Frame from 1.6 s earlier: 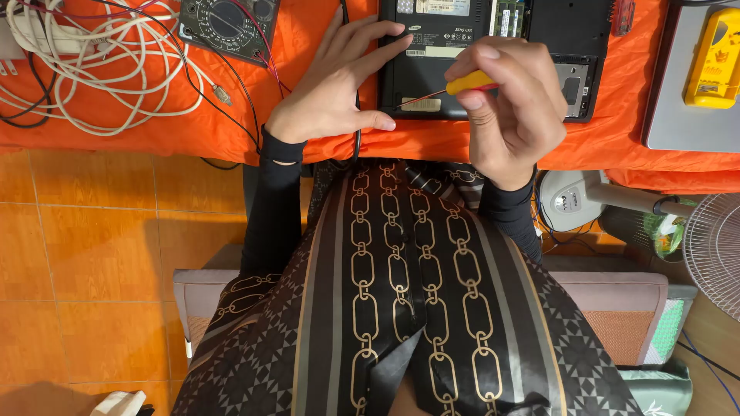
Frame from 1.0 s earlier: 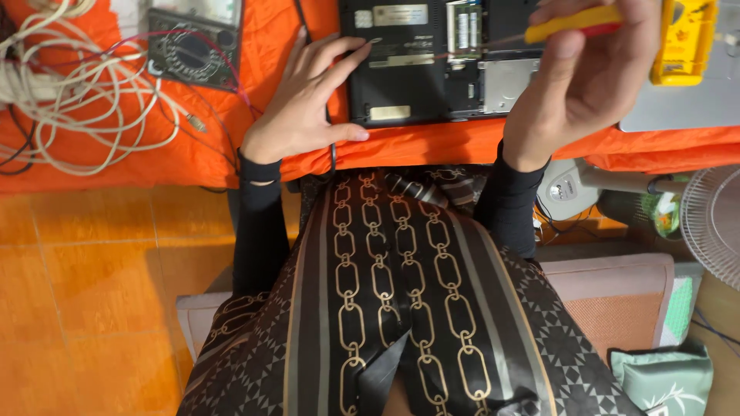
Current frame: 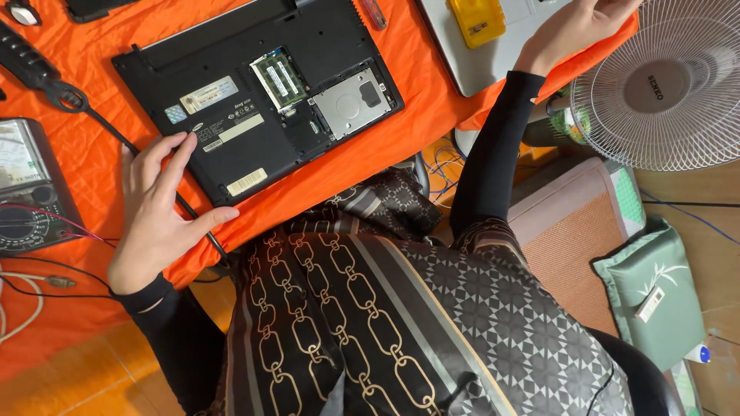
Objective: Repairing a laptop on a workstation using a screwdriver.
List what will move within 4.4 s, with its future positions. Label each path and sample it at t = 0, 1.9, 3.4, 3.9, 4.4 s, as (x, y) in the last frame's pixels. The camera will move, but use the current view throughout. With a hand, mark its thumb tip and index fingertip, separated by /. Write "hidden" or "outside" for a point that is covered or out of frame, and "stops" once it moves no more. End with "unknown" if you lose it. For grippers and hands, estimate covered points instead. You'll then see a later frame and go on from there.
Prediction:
yellow and red screwdriver: hidden (484, 53) (268, 188) (241, 197) (238, 197)
left hand: (236, 212)/(192, 140) (264, 197)/(178, 146) (261, 205)/(172, 146) (264, 212)/(182, 149) (265, 217)/(202, 153)

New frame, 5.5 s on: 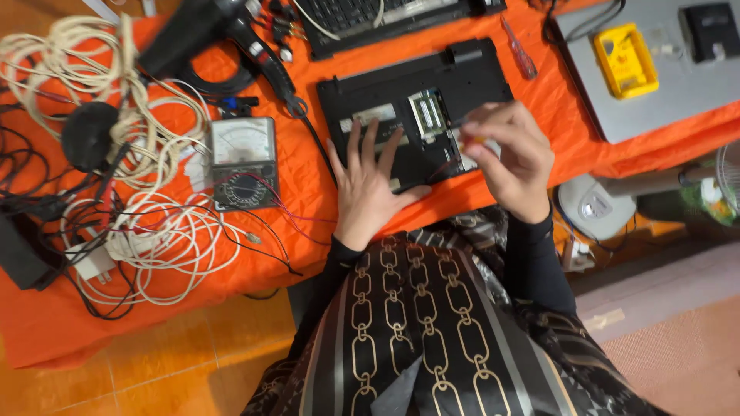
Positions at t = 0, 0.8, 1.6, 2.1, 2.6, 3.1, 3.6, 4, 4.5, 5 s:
yellow and red screwdriver: (472, 142) (462, 160) (465, 160) (464, 157) stops
left hand: (431, 193)/(397, 131) (427, 191)/(380, 124) (430, 196)/(396, 135) stops
right hand: (466, 146)/(468, 129) (457, 172)/(464, 150) (469, 161)/(465, 141) (458, 161)/(459, 140) (457, 158)/(460, 133) (456, 161)/(456, 140) (451, 165)/(456, 140) (456, 167)/(460, 137) (454, 169)/(460, 139) (460, 161)/(459, 136)

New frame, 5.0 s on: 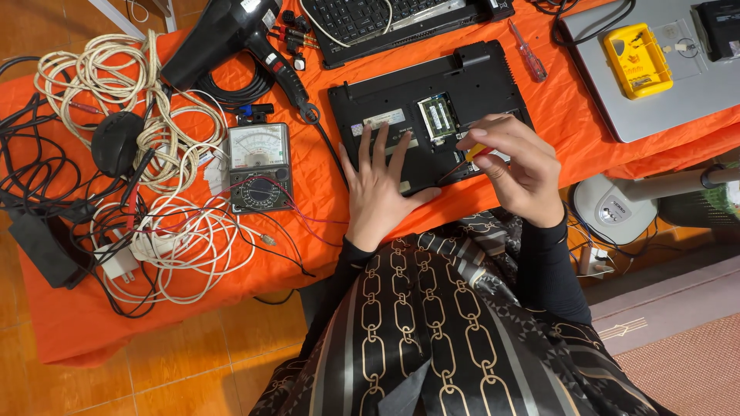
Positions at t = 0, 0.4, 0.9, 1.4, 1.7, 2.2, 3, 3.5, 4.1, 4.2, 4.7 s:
right hand: (472, 159)/(471, 134) (467, 161)/(472, 148) (465, 159)/(472, 150) (460, 165)/(469, 144) (468, 157)/(471, 135) (463, 160)/(472, 144) (473, 154)/(481, 132) (468, 161)/(474, 136) (467, 159)/(473, 141) (469, 158)/(474, 136) (466, 162)/(473, 130)

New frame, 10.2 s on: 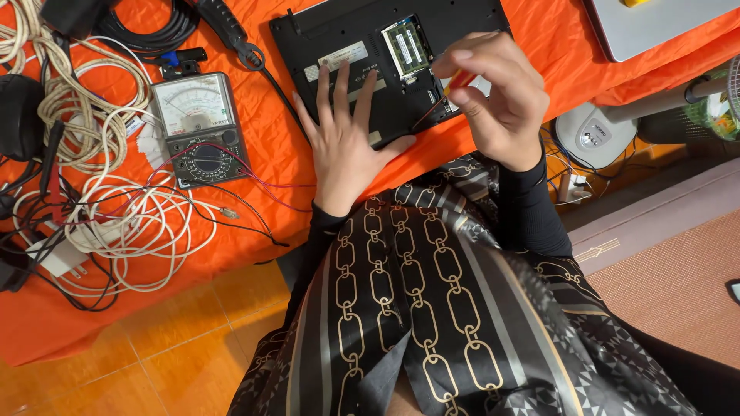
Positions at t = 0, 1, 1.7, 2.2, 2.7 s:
right hand: (447, 89)/(454, 56) (461, 80)/(480, 44) (458, 87)/(477, 49) (460, 88)/(476, 54) (461, 88)/(479, 56)

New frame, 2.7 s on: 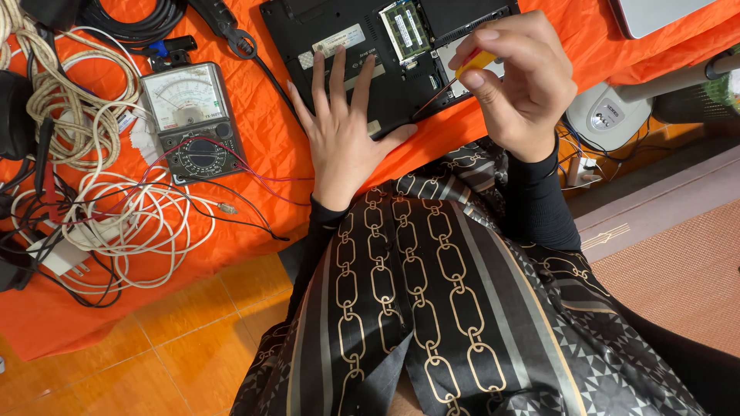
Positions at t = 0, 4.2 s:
yellow and red screwdriver: (468, 66) (636, 13)
right hand: (464, 72)/(482, 36) outside

